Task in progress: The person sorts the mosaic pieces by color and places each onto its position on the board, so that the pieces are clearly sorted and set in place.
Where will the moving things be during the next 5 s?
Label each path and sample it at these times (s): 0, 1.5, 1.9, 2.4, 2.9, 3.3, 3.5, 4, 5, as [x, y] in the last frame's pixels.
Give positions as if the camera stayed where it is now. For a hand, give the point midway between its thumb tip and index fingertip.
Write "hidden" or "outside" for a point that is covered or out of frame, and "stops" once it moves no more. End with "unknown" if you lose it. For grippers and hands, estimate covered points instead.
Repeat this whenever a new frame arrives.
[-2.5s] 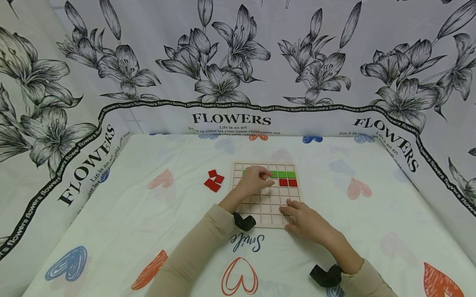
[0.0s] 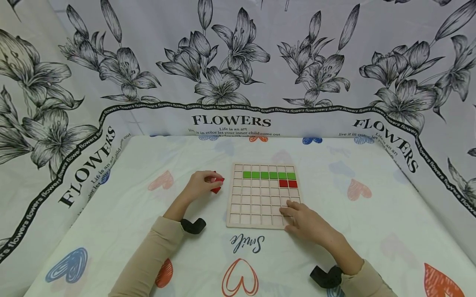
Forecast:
red square mosaic tile: [209, 185] [209, 185] [209, 185] [210, 185] [209, 185] [208, 185] [210, 183] [213, 179] [226, 178]
left hand: [216, 182] [201, 185] [202, 186] [201, 187] [200, 187] [200, 187] [201, 185] [204, 181] [218, 180]

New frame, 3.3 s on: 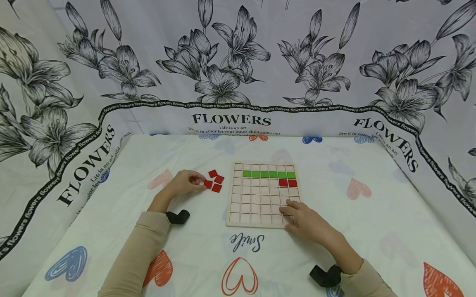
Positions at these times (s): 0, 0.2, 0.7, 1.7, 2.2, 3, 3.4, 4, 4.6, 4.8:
red square mosaic tile: [208, 184] [210, 182] [213, 178] [226, 177] [234, 176] [242, 175] [246, 174] [254, 173] [260, 176] [263, 177]
left hand: [200, 186] [201, 184] [204, 180] [218, 179] [226, 178] [233, 177] [237, 176] [246, 176] [253, 178] [256, 179]

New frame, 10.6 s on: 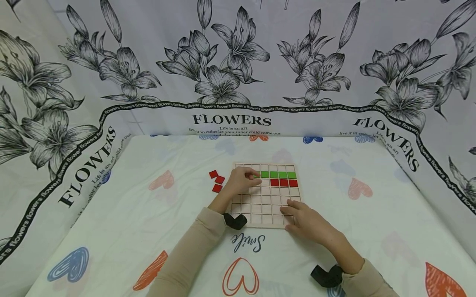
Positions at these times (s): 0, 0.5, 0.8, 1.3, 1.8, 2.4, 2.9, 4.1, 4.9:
left hand: [256, 180] [247, 179] [242, 178] [231, 175] [222, 173] [213, 171] [210, 171] [205, 175] [205, 175]

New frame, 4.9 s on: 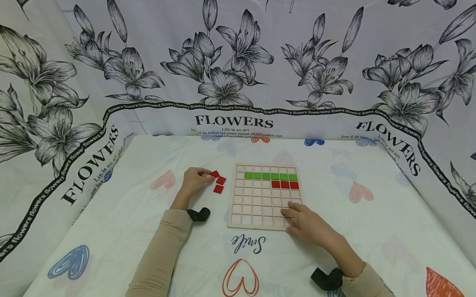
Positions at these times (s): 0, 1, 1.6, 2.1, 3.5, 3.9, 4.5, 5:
red square mosaic tile: [215, 174] [218, 172] [222, 174] [227, 174] [241, 178] [245, 180] [252, 182] [257, 183]
left hand: [207, 176] [210, 175] [214, 175] [219, 176] [234, 180] [238, 182] [244, 184] [250, 184]

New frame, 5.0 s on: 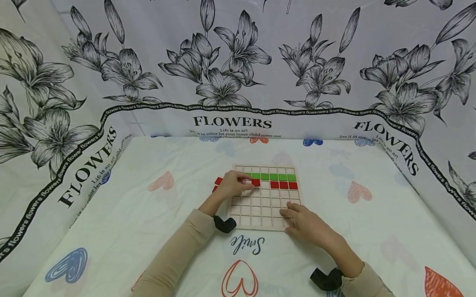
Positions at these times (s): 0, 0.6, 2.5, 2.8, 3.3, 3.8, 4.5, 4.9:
red square mosaic tile: [256, 183] [260, 183] [265, 184] stops
left hand: [248, 184] [253, 185] [259, 185] [259, 185] [260, 184] [260, 185] [258, 184] [255, 184]

